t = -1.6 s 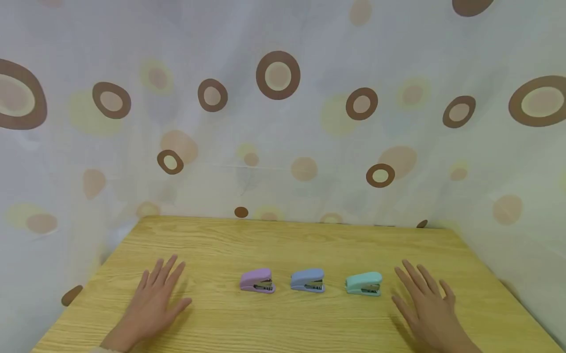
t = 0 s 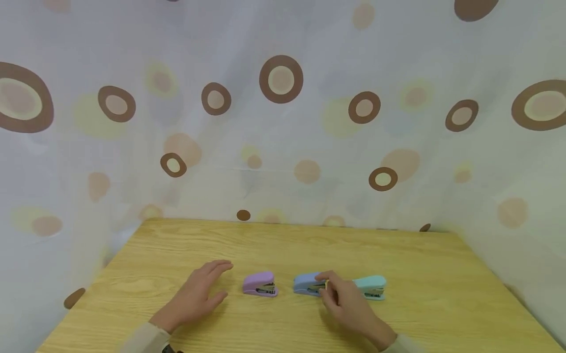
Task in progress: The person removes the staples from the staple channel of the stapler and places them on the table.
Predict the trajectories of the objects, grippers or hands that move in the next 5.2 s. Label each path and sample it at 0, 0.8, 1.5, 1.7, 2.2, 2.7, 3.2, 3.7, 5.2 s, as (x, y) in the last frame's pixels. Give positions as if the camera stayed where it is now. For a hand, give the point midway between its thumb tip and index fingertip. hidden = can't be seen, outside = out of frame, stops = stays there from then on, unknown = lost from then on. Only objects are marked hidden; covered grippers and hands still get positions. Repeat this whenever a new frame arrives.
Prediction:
left hand: (239, 273) (267, 272) (272, 273) (271, 274) (265, 273) (250, 273) (248, 275) (261, 278) (263, 287)
right hand: (323, 280) (286, 281) (280, 286) (280, 286) (280, 287) (280, 288) (279, 286) (278, 287) (276, 283)

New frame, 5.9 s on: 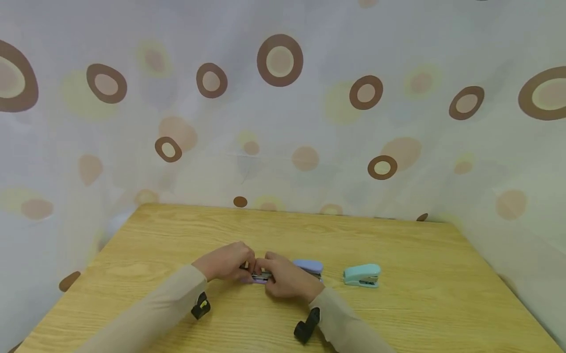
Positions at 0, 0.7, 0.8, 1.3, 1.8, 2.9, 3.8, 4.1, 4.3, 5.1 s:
purple stapler: (257, 277) (259, 277) (259, 277) (259, 276) (258, 275) (263, 273) (236, 267) stops
silver strip of staples: hidden hidden hidden hidden hidden (274, 275) (296, 326) (295, 330) (296, 332) (299, 334)
left hand: (260, 273) (261, 273) (260, 274) (260, 273) (261, 273) (260, 271) (281, 256) (293, 257) (297, 259) (316, 261)
right hand: (271, 273) (271, 276) (271, 276) (271, 273) (273, 267) (281, 274) (297, 320) (299, 325) (299, 325) (319, 280)

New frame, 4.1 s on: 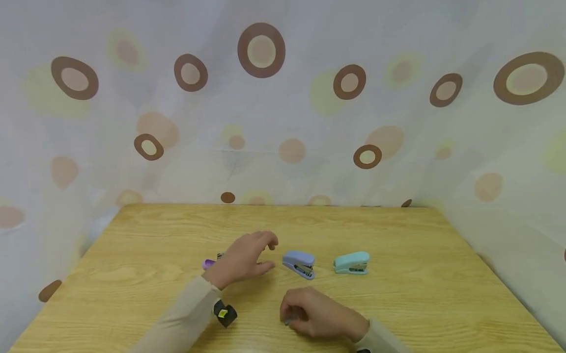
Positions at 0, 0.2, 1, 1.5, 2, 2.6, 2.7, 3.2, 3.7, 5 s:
left hand: (283, 251) (287, 252) (306, 253) (316, 257) (315, 259) (314, 261) (315, 260) (308, 251) (299, 247) (283, 253)
right hand: (292, 316) (292, 317) (310, 271) (328, 254) (322, 262) (314, 269) stops

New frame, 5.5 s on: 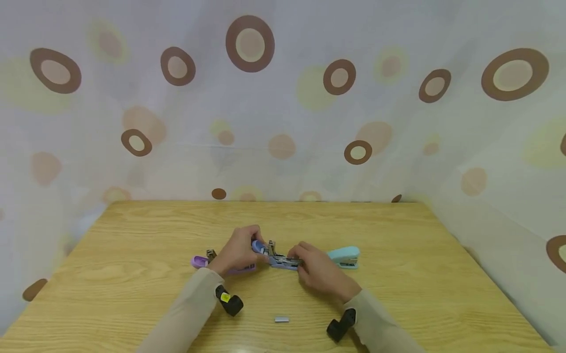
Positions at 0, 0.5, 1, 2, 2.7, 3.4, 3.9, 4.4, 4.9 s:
silver strip of staples: hidden hidden hidden hidden (295, 253) (296, 296) (302, 313) stops
left hand: (272, 250) (273, 249) (272, 249) (275, 249) (275, 244) (275, 248) (276, 246) (278, 238) (295, 237)
right hand: (301, 257) (300, 259) (298, 259) (302, 257) (296, 247) (300, 288) (305, 306) (312, 291) (347, 245)

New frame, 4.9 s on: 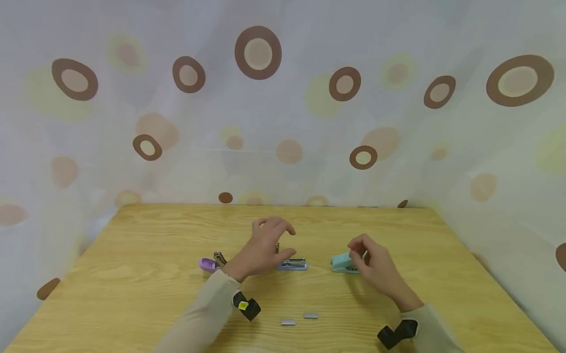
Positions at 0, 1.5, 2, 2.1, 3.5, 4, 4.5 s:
mint green stapler: (343, 263) (355, 261) (357, 263) (357, 262) (339, 263) stops
left hand: (301, 240) (363, 252) (366, 255) (366, 254) (337, 252) stops
right hand: (353, 248) (360, 256) (363, 257) (363, 257) (360, 259) stops

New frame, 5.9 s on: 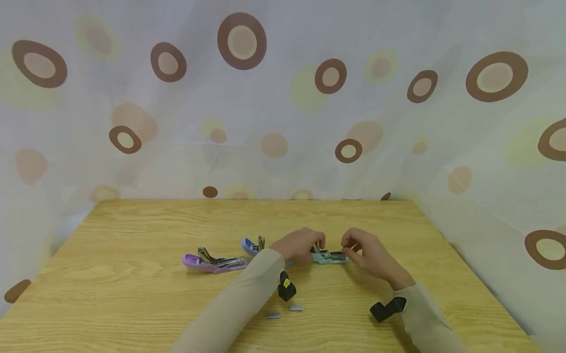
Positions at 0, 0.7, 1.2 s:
silver strip of staples: (346, 247) (318, 284) (317, 299)
left hand: (322, 250) (323, 242) (304, 247)
right hand: (346, 246) (321, 281) (318, 296)

